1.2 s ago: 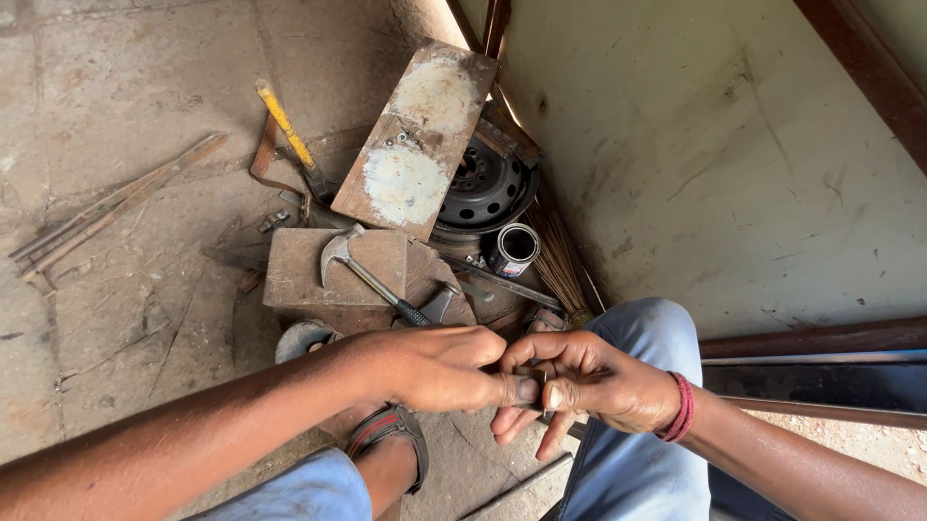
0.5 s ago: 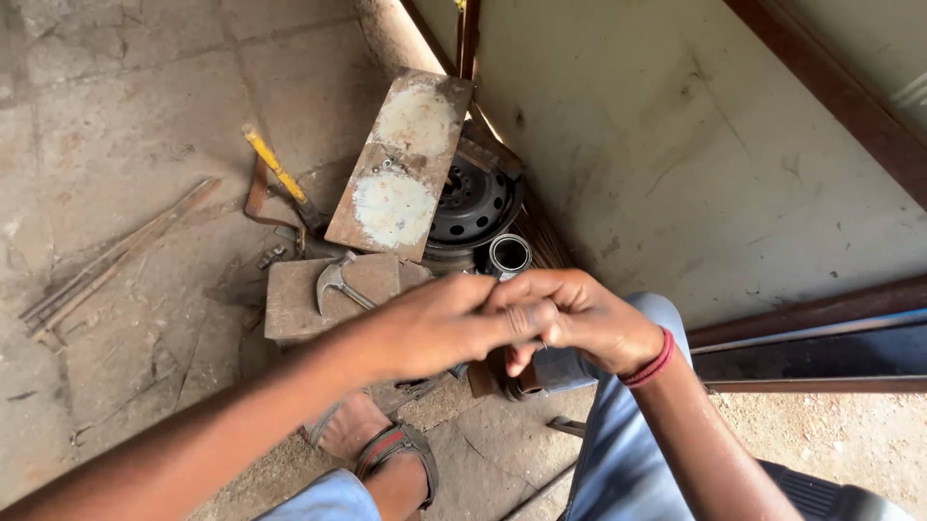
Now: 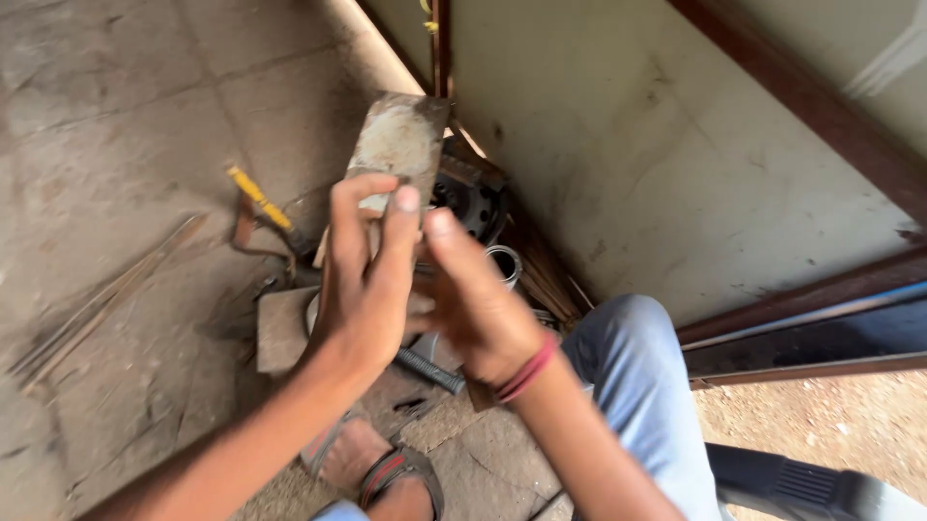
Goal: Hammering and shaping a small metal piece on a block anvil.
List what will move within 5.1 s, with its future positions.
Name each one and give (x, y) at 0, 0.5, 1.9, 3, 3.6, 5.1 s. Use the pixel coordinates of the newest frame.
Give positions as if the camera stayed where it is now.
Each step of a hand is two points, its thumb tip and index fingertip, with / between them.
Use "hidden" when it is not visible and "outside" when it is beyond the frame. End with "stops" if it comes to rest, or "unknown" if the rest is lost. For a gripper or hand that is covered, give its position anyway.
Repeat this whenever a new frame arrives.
small bent metal piece: hidden hidden (488, 227) (441, 251) (442, 278) (430, 304)
left hand: (404, 202)/(407, 199) (408, 231)/(426, 198) (466, 239)/(467, 236) (437, 257)/(434, 251) (441, 310)/(439, 267) (432, 333)/(424, 237)
right hand: (444, 219)/(399, 218) (436, 217)/(380, 223) (529, 205)/(449, 228) (466, 230)/(389, 262) (496, 259)/(451, 254) (459, 321)/(437, 291)

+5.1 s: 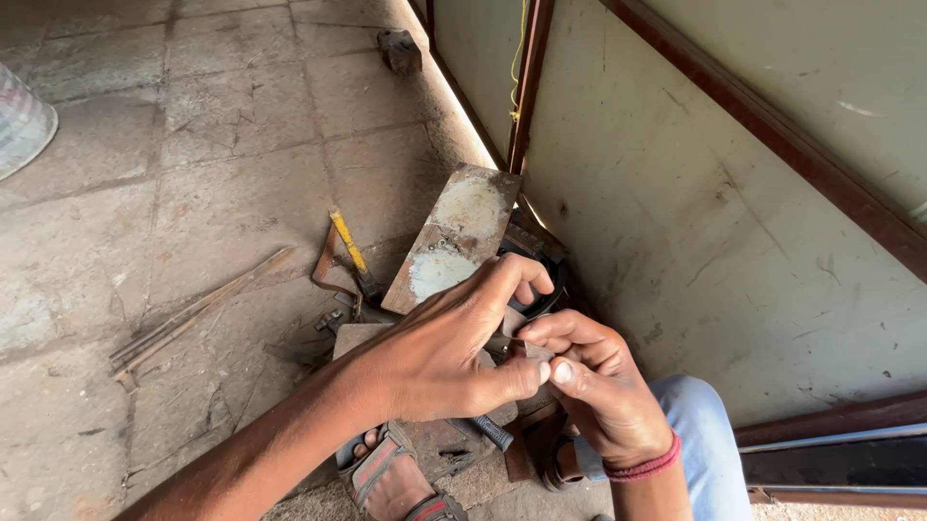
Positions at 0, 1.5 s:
small bent metal piece: (532, 349) (597, 356)
left hand: (543, 372)/(535, 290) (617, 405)/(602, 323)
right hand: (554, 369)/(532, 340) (646, 393)/(616, 360)

